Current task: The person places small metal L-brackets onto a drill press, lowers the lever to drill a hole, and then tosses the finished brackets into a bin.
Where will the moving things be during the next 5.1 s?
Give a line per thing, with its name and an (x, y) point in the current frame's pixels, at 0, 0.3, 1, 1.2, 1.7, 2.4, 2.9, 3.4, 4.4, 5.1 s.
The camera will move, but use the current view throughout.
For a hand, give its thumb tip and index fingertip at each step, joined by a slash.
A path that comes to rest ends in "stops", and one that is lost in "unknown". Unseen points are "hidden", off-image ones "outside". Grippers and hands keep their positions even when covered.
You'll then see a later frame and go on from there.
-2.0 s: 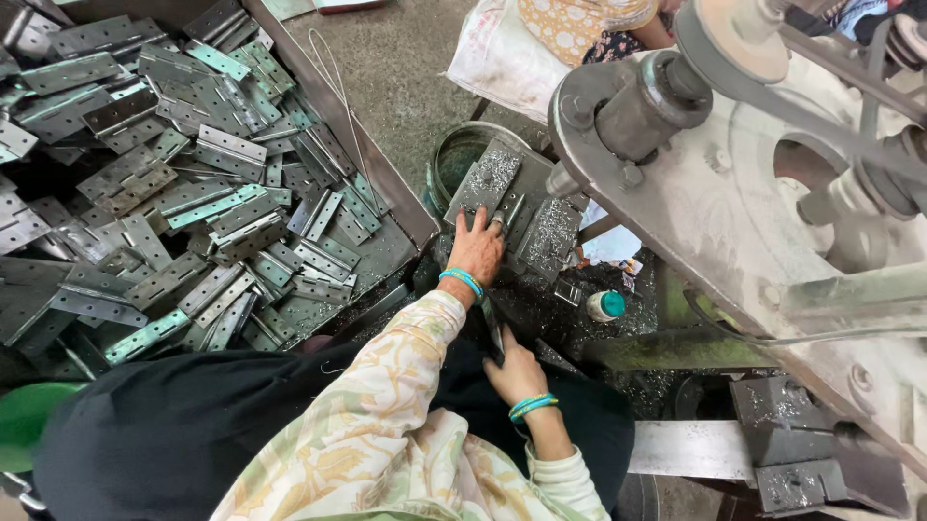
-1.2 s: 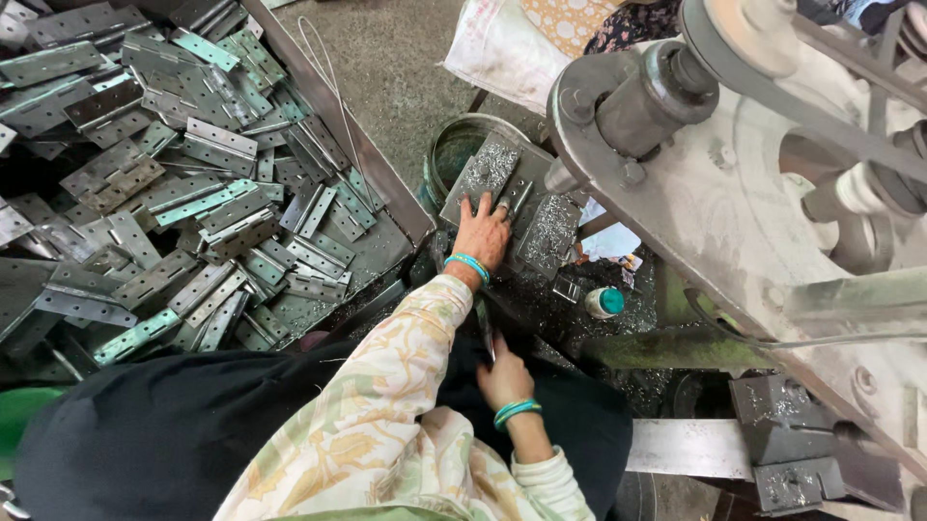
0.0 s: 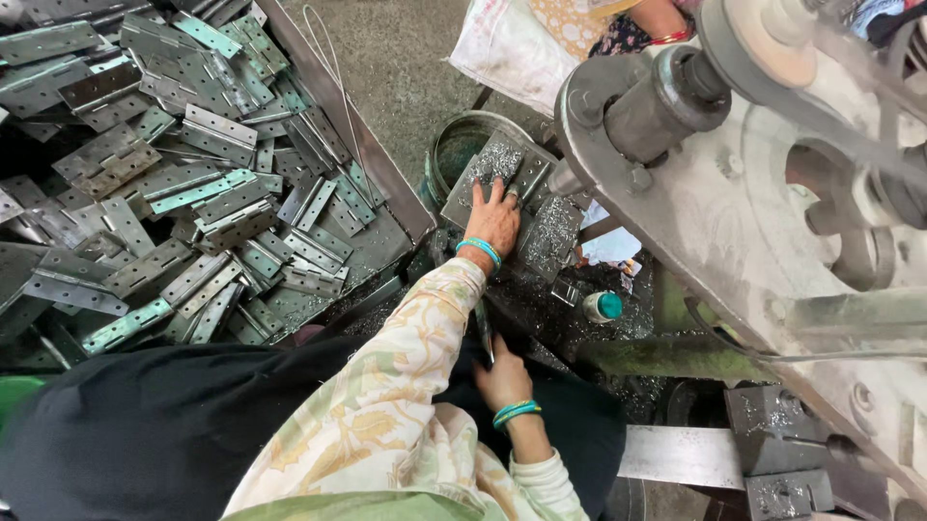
bent metal lever handle: (482, 318) (475, 332) (469, 302) (466, 298) (470, 296) (472, 305) (484, 328) (484, 315) (477, 314) (476, 325)
small bunch of steel hinges: (309, 201) (309, 201) (309, 201) (309, 201) (306, 188) (318, 206) (507, 237) (503, 230) (506, 212) (516, 198)
left hand: (512, 218)/(510, 209) (514, 214)/(515, 204) (320, 253)/(315, 238) (332, 259)/(328, 245) (318, 205)/(310, 193) (326, 225)/(307, 206) (497, 279)/(503, 250) (485, 261)/(489, 236) (490, 253)/(489, 240) (501, 233)/(501, 223)

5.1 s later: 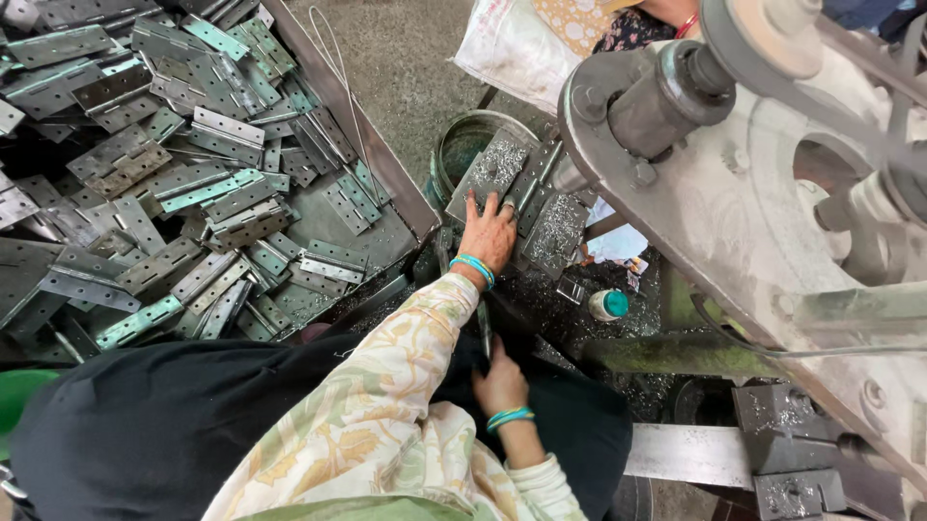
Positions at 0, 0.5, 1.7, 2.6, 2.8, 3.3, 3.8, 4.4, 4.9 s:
small bunch of steel hinges: (521, 195) (524, 190) (529, 178) (502, 243) (509, 264) (516, 245) (509, 216) (517, 204) (525, 198)
left hand: (507, 231)/(507, 221) (510, 219)/(508, 215) (514, 214)/(512, 205) (485, 275)/(488, 263) (498, 275)/(500, 256) (480, 234)/(481, 214) (492, 249)/(495, 236) (501, 236)/(504, 227) (506, 228)/(510, 218)
right hand: (474, 369)/(496, 333) (484, 356)/(503, 330) (464, 372)/(487, 337) (475, 362)/(497, 336) (501, 322)/(522, 300) (541, 272)/(548, 262) (489, 340)/(509, 312) (481, 362)/(500, 333) (477, 368)/(499, 338)

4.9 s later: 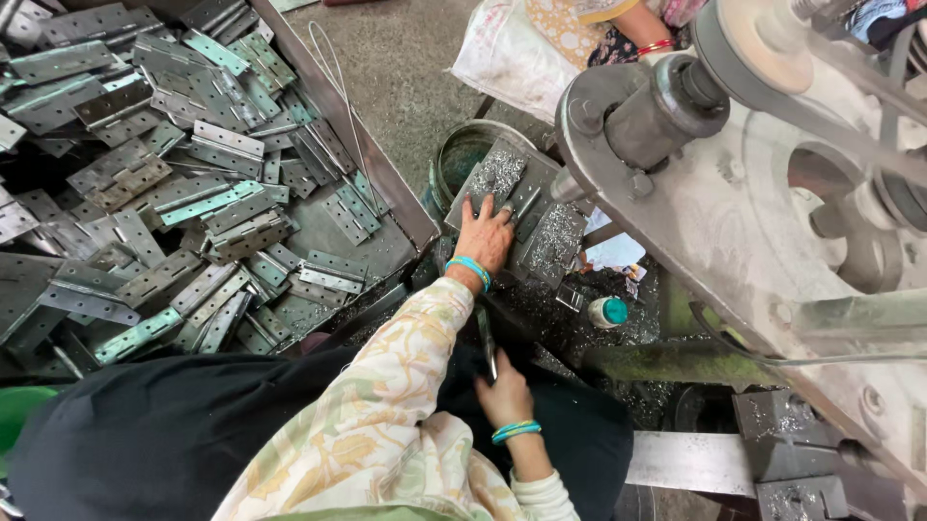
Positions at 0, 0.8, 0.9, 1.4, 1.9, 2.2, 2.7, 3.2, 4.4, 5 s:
bent metal lever handle: (484, 327) (475, 332) (474, 335) (480, 310) (476, 308) (477, 308) (479, 311) (485, 316) (472, 335) (475, 335)
small bunch of steel hinges: (521, 204) (529, 182) (526, 185) (528, 180) (528, 180) (528, 180) (528, 180) (528, 180) hidden hidden
small bunch of steel hinges: (333, 272) (333, 272) (333, 272) (333, 272) (337, 269) (340, 263) (435, 206) (504, 230) (517, 198) (524, 195)
left hand: (503, 234)/(507, 224) (511, 217)/(511, 207) (509, 222)/(511, 211) (390, 240)/(386, 218) (349, 284)/(349, 246) (332, 261)/(342, 231) (439, 224)/(434, 181) (494, 268)/(494, 243) (495, 238)/(499, 223) (504, 224)/(508, 209)
right hand: (476, 375)/(498, 343) (463, 380)/(486, 344) (464, 381)/(483, 349) (479, 360)/(495, 328) (474, 361)/(490, 325) (474, 362)/(492, 327) (474, 370)/(497, 334) (477, 370)/(499, 332) (462, 377)/(484, 348) (465, 378)/(486, 349)

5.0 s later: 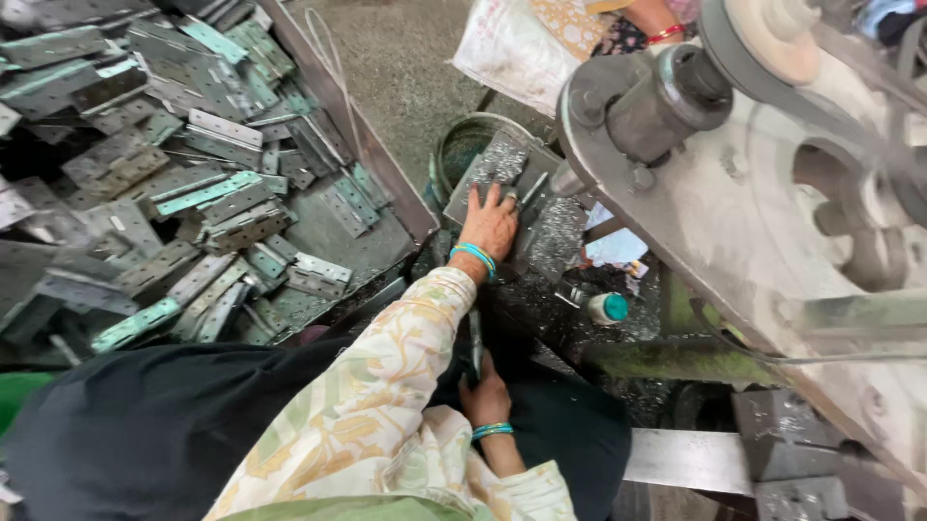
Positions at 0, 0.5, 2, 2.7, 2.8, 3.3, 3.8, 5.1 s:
bent metal lever handle: (475, 329) (478, 320) (485, 310) (485, 310) (485, 310) (477, 313) (474, 326) (478, 315)
small bunch of steel hinges: (529, 188) (534, 178) (508, 265) (508, 228) (509, 220) (509, 203) (511, 200) (526, 177)
left hand: (507, 217)/(512, 202) (515, 213)/(515, 205) (494, 267)/(497, 248) (492, 255)/(492, 240) (493, 254)/(492, 240) (499, 242)/(497, 229) (502, 239)/(498, 229) (509, 213)/(509, 204)
right hand: (465, 371)/(487, 343) (464, 369)/(487, 336) (503, 322)/(521, 297) (506, 275)/(513, 252) (504, 297)/(515, 272) (467, 370)/(490, 332) (461, 370)/(486, 336) (469, 361)/(488, 332)

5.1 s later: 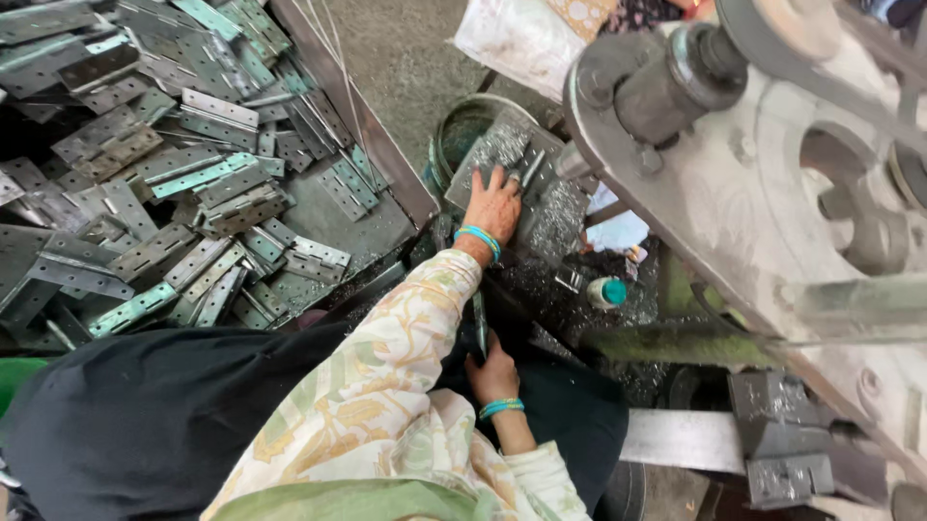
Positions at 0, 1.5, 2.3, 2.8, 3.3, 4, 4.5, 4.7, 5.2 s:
small bunch of steel hinges: (317, 260) (317, 260) (332, 250) (327, 251) (331, 258) (328, 250) (334, 198) (330, 197) (410, 214)
left hand: (511, 209)/(511, 200) (520, 208)/(520, 198) (317, 246)/(332, 233) (317, 242)/(341, 226) (328, 242)/(344, 223) (320, 249)/(344, 231) (344, 213)/(328, 192) (342, 205)/(321, 187) (420, 214)/(408, 186)

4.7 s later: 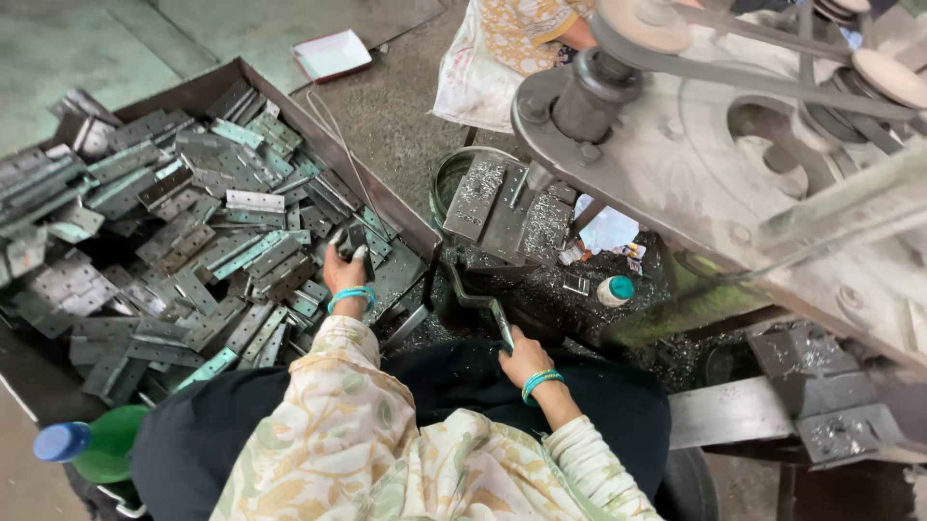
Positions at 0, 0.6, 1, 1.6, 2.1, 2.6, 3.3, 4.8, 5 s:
bent metal lever handle: (495, 305) (497, 303) (498, 303) (502, 304) (498, 299) (499, 311) (502, 334) stops
small bunch of steel hinges: (352, 243) (417, 238) (443, 247) (511, 227) (508, 212) (508, 201) (511, 196) (516, 194) (521, 186)
left hand: (363, 249)/(344, 238) (426, 239)/(412, 219) (451, 249)/(440, 227) (511, 241)/(506, 221) (503, 257)/(505, 241) (504, 244)/(502, 238) (506, 238)/(505, 233) (512, 231)/(509, 218) (512, 224)/(509, 217)
right hand: (501, 353)/(512, 332) (498, 354)/(514, 329) (501, 354)/(516, 323) (503, 358)/(519, 324) (500, 358)/(517, 319) (505, 365)/(519, 327) (501, 373)/(514, 339) stops

